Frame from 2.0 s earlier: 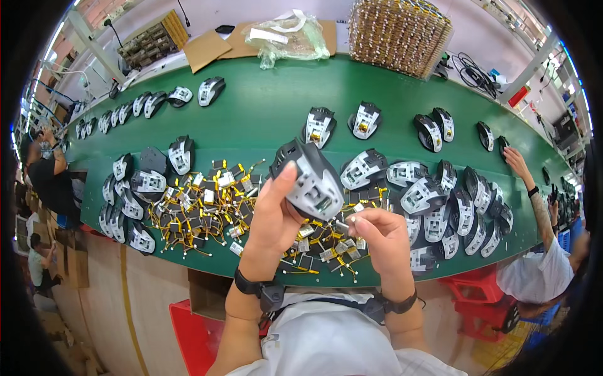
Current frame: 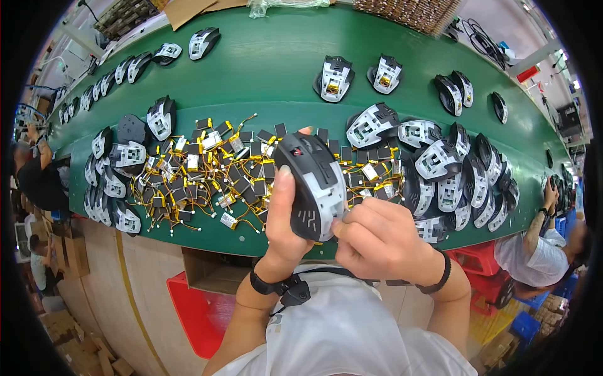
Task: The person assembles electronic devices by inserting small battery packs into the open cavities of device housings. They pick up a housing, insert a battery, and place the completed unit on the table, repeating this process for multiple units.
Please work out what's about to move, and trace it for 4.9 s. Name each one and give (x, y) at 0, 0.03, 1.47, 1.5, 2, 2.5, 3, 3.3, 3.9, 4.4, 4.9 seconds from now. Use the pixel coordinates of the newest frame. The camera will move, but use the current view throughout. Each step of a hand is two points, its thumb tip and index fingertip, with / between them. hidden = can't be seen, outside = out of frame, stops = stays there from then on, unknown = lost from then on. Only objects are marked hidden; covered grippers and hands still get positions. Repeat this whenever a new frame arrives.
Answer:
black and silver mouse housing: (312, 186) (314, 186) (296, 178) (293, 177) (295, 176) (295, 171) (302, 180) (309, 181) (331, 189) (334, 190) (326, 193)
small battery pack with wires: hidden hidden (343, 227) (345, 225) (341, 206) (320, 203) (321, 215) (327, 215) (346, 220) (346, 216) (341, 219)
left hand: (275, 170)/(306, 133) (278, 168)/(307, 132) (245, 184)/(277, 124) (241, 183)/(274, 123) (250, 168)/(282, 128) (261, 155)/(298, 128) (264, 162)/(304, 132) (266, 164)/(309, 133) (293, 177)/(322, 140) (290, 170)/(328, 141) (280, 176)/(321, 140)
right hand: (349, 236)/(337, 221) (349, 235)/(338, 221) (336, 228)/(328, 207) (342, 227)/(335, 200) (335, 215)/(343, 183) (339, 225)/(317, 201) (348, 238)/(331, 218) (351, 234)/(340, 217) (349, 232)/(358, 223) (348, 220)/(362, 211) (353, 243)/(350, 229)

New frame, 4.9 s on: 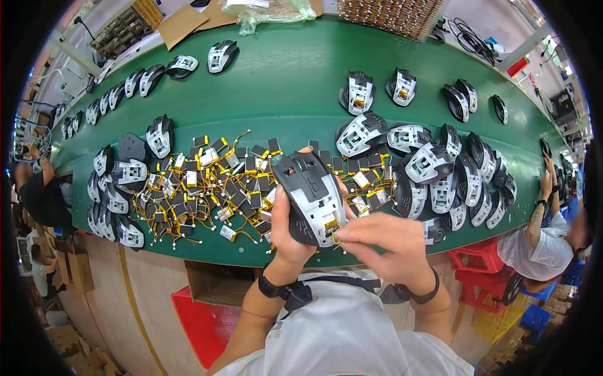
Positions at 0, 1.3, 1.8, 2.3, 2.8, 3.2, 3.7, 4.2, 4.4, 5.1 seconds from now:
black and silver mouse housing: (310, 198) (301, 178) (294, 66) (322, 73) stops
black and silver mouse housing: (222, 56) (222, 56) (222, 56) (222, 56) (240, 31) (241, 87) (314, 177) (301, 195) (300, 196) (305, 202)
small battery pack with wires: (330, 224) (313, 197) (296, 77) (322, 81) stops
small battery pack with wires: hidden hidden hidden hidden (360, 181) (364, 198) (362, 218) hidden hidden hidden
left hand: (271, 186)/(309, 151) (262, 162)/(306, 143) (293, 65)/(285, 73) (260, 50)/(233, 41) (250, 50)/(220, 47) (195, 96)/(233, 79) (309, 189)/(318, 158) (333, 226)/(307, 174) (335, 229)/(305, 175) (319, 241)/(298, 184)
right hand: (345, 247)/(340, 234) (344, 238)/(339, 200) (376, 211)/(378, 194) (389, 178)/(390, 170) (359, 194)/(360, 189) (374, 188)/(376, 187) (366, 214)/(369, 211) (352, 205)/(363, 203) (350, 206)/(361, 204) (346, 204)/(354, 202)

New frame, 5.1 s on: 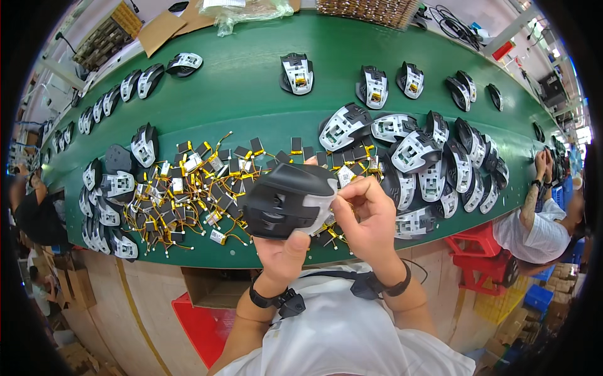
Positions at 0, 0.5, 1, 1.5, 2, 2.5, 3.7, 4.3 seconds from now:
black and silver mouse housing: (290, 200) (283, 193) (280, 188) (284, 179) (290, 172) (286, 170) (299, 177) (295, 173)
small battery pack with wires: hidden (321, 225) (318, 225) (362, 187) (337, 190) (323, 190) (327, 198) (322, 194)
left hand: (303, 239)/(281, 183) (280, 228)/(272, 170) (264, 213)/(262, 173) (263, 186)/(279, 164) (265, 177)/(286, 161) (266, 185)/(275, 162) (286, 180)/(296, 163) (288, 175)/(298, 162)
right hand: (331, 199)/(339, 196) (329, 202)/(322, 191) (320, 208)/(314, 194) (344, 191)/(347, 172) (332, 196)/(337, 179) (328, 196)/(331, 187) (330, 205)/(337, 197) (328, 205)/(330, 191)

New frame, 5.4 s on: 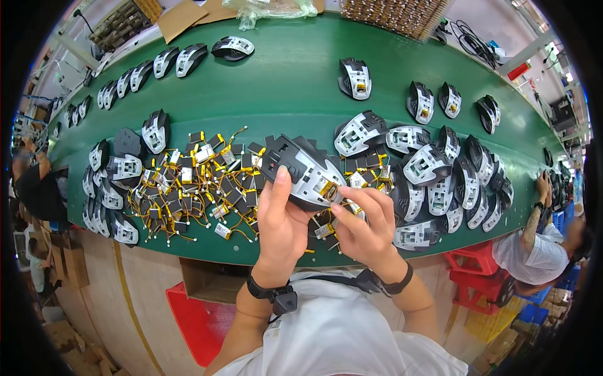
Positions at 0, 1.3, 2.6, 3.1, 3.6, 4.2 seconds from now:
black and silver mouse housing: (303, 174) (303, 184) (309, 182) (313, 85) (329, 89) (329, 89)
black and silver mouse housing: (233, 48) (233, 48) (233, 48) (233, 48) (257, 40) (274, 52)
small battery pack with wires: (326, 189) (325, 203) (329, 211) (312, 96) (325, 99) (325, 99)
left hand: (273, 172)/(301, 161) (276, 177)/(304, 168) (310, 181)/(310, 160) (307, 71)/(293, 77) (267, 54)/(234, 41) (279, 73)/(272, 49)
right hand: (346, 213)/(337, 205) (343, 219)/(331, 211) (332, 216)/(340, 166) (389, 195)/(391, 183) (400, 197)/(405, 185) (393, 188)/(388, 183)

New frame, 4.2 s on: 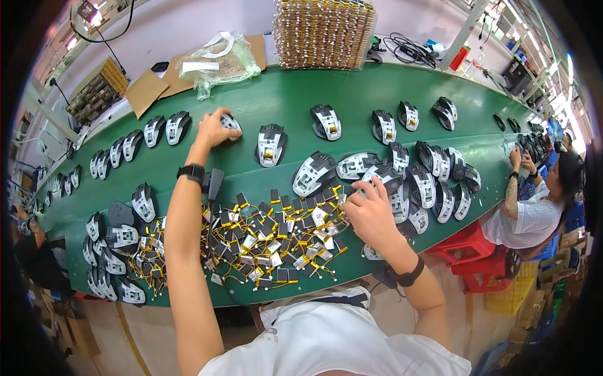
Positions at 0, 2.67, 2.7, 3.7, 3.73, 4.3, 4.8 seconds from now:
black and silver mouse housing: (226, 125) (246, 233) (246, 233) (244, 243) (245, 242) (253, 239) (249, 231)
left hand: (238, 135)/(228, 114) (230, 239)/(274, 209) (229, 240)/(272, 208) (236, 236)/(253, 207) (237, 236)/(255, 207) (250, 229)/(277, 213) (243, 225)/(266, 203)
right hand: (352, 211)/(347, 208) (316, 253)/(317, 247) (316, 254)/(317, 248) (321, 270)/(304, 256) (321, 271)/(304, 257) (322, 268)/(317, 260) (318, 264)/(308, 253)

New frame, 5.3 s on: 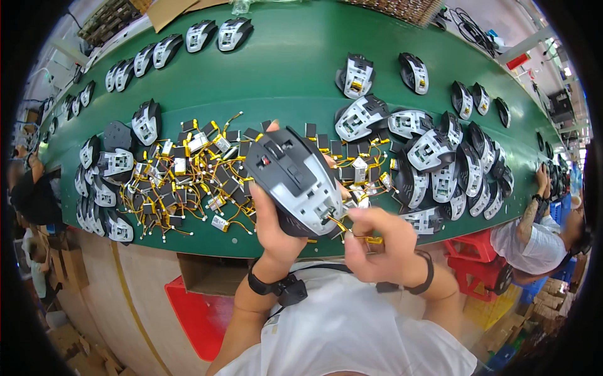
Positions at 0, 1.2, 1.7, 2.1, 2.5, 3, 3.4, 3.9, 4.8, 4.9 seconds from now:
black and silver mouse housing: (295, 183) (300, 203) (302, 180) (291, 175) (293, 178) (301, 178) (304, 177) (315, 180) (293, 169) (297, 172)
small battery pack with wires: (373, 243) hidden (388, 187) (324, 209) (322, 209) (326, 203) (329, 207) (341, 208) (321, 185) (323, 190)
left hand: (242, 179)/(279, 128) (258, 218)/(264, 141) (255, 181)/(282, 132) (245, 170)/(281, 128) (239, 186)/(270, 129) (255, 172)/(295, 137) (258, 173)/(291, 136) (271, 173)/(301, 138) (251, 169)/(294, 144) (253, 170)/(297, 142)
right hand: (349, 237)/(347, 215) (333, 233)/(320, 236) (377, 192)/(377, 160) (335, 210)/(332, 201) (331, 216)/(335, 202) (327, 216)/(338, 195) (335, 215)/(343, 200) (343, 213)/(352, 200) (333, 226)/(327, 198) (337, 228)/(330, 203)

